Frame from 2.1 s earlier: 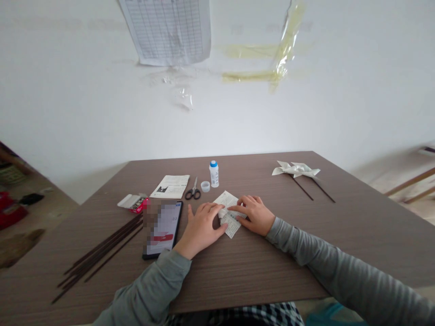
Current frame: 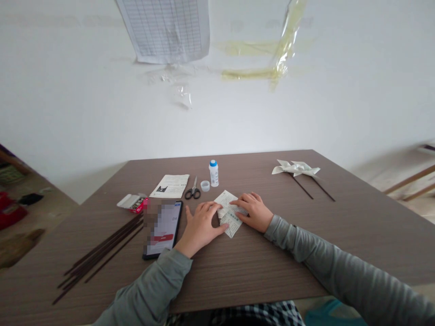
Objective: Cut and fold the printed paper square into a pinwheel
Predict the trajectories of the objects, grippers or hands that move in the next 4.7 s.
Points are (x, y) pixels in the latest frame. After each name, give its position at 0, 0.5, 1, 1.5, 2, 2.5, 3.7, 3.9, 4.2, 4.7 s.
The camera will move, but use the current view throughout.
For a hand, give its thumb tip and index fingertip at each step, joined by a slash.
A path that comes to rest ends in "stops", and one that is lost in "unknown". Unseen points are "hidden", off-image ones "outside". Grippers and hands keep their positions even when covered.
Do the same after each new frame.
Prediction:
glue bottle with blue top: (214, 173) (214, 173) (214, 173) (215, 174) (232, 176) (237, 178) (243, 182) (246, 183) (244, 184) (237, 191)
right hand: (235, 213)/(227, 206) (233, 198)/(222, 190) (225, 187)/(207, 178) (226, 187)/(207, 175) (243, 188)/(224, 178) (246, 191)/(228, 182) (246, 185)/(239, 171) (239, 187)/(238, 177) (233, 190)/(236, 189) (226, 198)/(230, 198)

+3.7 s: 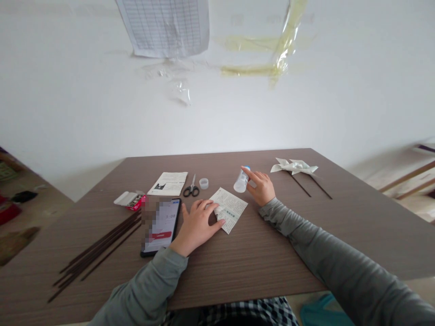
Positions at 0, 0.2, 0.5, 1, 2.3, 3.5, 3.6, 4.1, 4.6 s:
glue bottle with blue top: (242, 179) (245, 180) (244, 181) (236, 188) (231, 193) (232, 191) (235, 189) (240, 187) (240, 182)
right hand: (245, 182)/(238, 168) (238, 184)/(237, 174) (232, 187)/(235, 186) (225, 195)/(229, 195) (221, 203)/(229, 203) (222, 202)/(231, 202) (224, 197)/(231, 198) (228, 193)/(228, 181) (240, 188)/(232, 175)

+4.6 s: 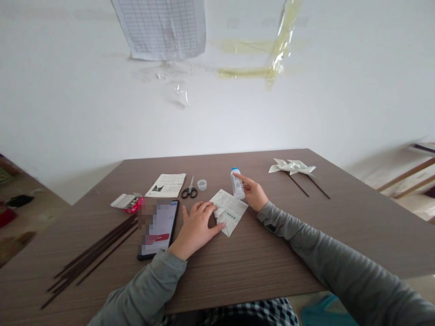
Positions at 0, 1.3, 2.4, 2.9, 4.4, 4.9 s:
printed paper square: (227, 212) (227, 211) (219, 210) (218, 210) (222, 208) (223, 209)
glue bottle with blue top: (237, 183) (237, 180) (225, 176) (212, 172) stops
left hand: (218, 224)/(219, 211) (217, 224)/(219, 211) (208, 222)/(211, 208) (208, 222)/(210, 209) (215, 221)/(217, 209) (215, 221)/(218, 208)
right hand: (237, 189)/(229, 176) (237, 185)/(240, 181) (223, 182)/(225, 177) (210, 177)/(210, 173) (227, 218)/(228, 218) (227, 228)/(226, 217)

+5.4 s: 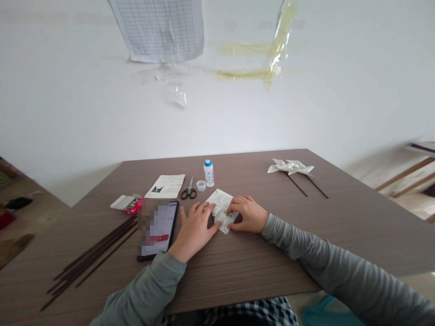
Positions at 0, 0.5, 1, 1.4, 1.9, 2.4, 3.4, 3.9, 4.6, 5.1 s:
right hand: (226, 227)/(225, 217) (233, 218)/(224, 215) (227, 215)/(228, 219) stops

